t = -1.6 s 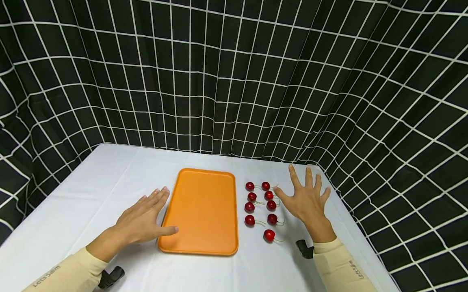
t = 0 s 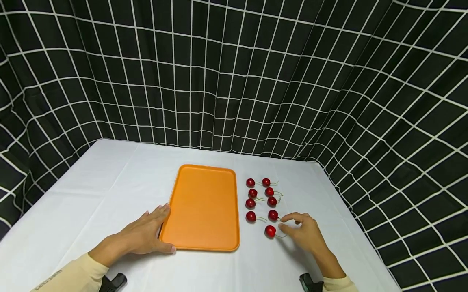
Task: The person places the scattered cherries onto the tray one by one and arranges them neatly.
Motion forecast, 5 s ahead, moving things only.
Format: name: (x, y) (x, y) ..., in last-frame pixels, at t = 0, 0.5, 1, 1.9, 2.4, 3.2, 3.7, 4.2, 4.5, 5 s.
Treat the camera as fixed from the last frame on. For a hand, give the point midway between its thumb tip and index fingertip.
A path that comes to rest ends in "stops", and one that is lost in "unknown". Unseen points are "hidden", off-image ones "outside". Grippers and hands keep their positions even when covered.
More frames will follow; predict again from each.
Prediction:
bright red cherry: (270, 231) (270, 231) (271, 232) (213, 170) (196, 169) (188, 168) stops
right hand: (285, 223) (284, 238) (284, 237) (225, 176) (208, 173) (199, 172) (198, 171) (198, 170) (201, 166) (233, 158)

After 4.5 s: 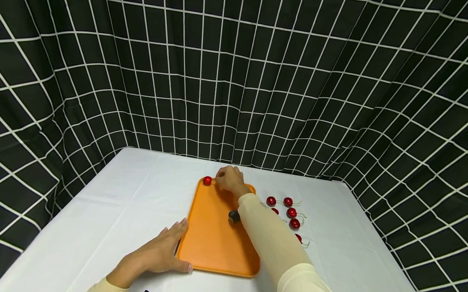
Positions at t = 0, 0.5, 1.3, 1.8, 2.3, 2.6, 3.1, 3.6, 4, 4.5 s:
dark red cherry: (298, 238) (298, 238) (298, 238) (298, 238) (298, 238) (298, 238) (298, 240) (301, 231) (289, 209) (254, 187)
right hand: (221, 179) (256, 174) (311, 211) (315, 234) (314, 243) (310, 245) (309, 247) (314, 236) (302, 213) (266, 190)

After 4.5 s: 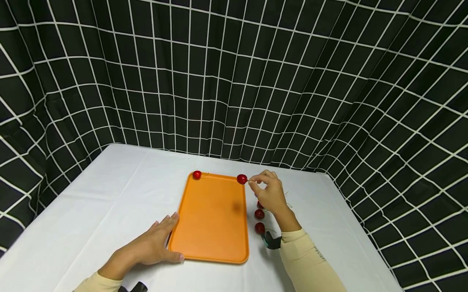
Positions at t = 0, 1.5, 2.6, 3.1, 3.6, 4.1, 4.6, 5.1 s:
dark red cherry: (242, 179) (193, 182) stops
right hand: (254, 182) (203, 181) (207, 183) (223, 184) (249, 188) (277, 201) (275, 222) (271, 229)

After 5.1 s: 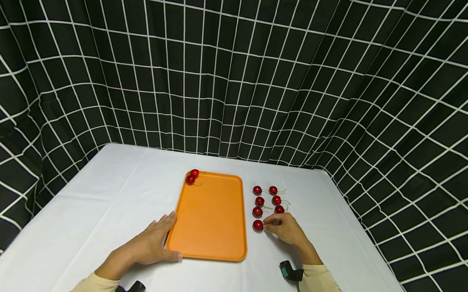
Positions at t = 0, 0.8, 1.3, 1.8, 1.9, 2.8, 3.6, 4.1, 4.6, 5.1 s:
dark red cherry: (258, 225) (259, 207) (242, 186) (214, 173) (211, 174) (191, 184) (188, 187) stops
right hand: (269, 226) (270, 212) (252, 190) (225, 178) (221, 177) (201, 186) (198, 190) (197, 190) (203, 183) (233, 188)

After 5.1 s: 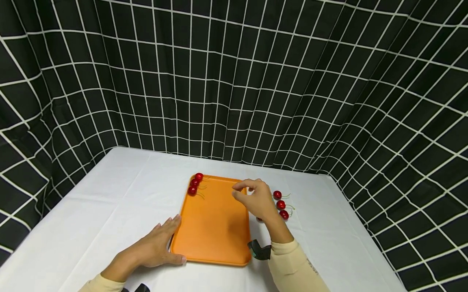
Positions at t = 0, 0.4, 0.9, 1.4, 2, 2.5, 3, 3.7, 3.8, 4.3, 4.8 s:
dark red cherry: (262, 216) (262, 216) (262, 216) (262, 216) (263, 216) (262, 215) (264, 210) (255, 191) (249, 188) (221, 184) (211, 186)
right hand: (237, 191) (269, 200) (278, 206) (273, 213) (273, 217) (274, 218) (275, 213) (267, 196) (260, 193) (234, 187) (222, 189)

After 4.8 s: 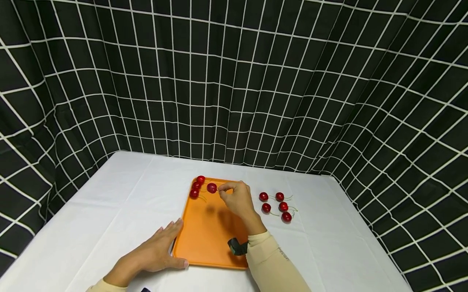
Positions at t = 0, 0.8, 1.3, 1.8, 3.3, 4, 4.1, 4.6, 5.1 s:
dark red cherry: (212, 188) (201, 192) (197, 196) (193, 200) stops
right hand: (223, 191) (213, 194) (207, 199) (204, 202) (204, 205) (206, 199) (208, 197) (233, 184) (264, 188)

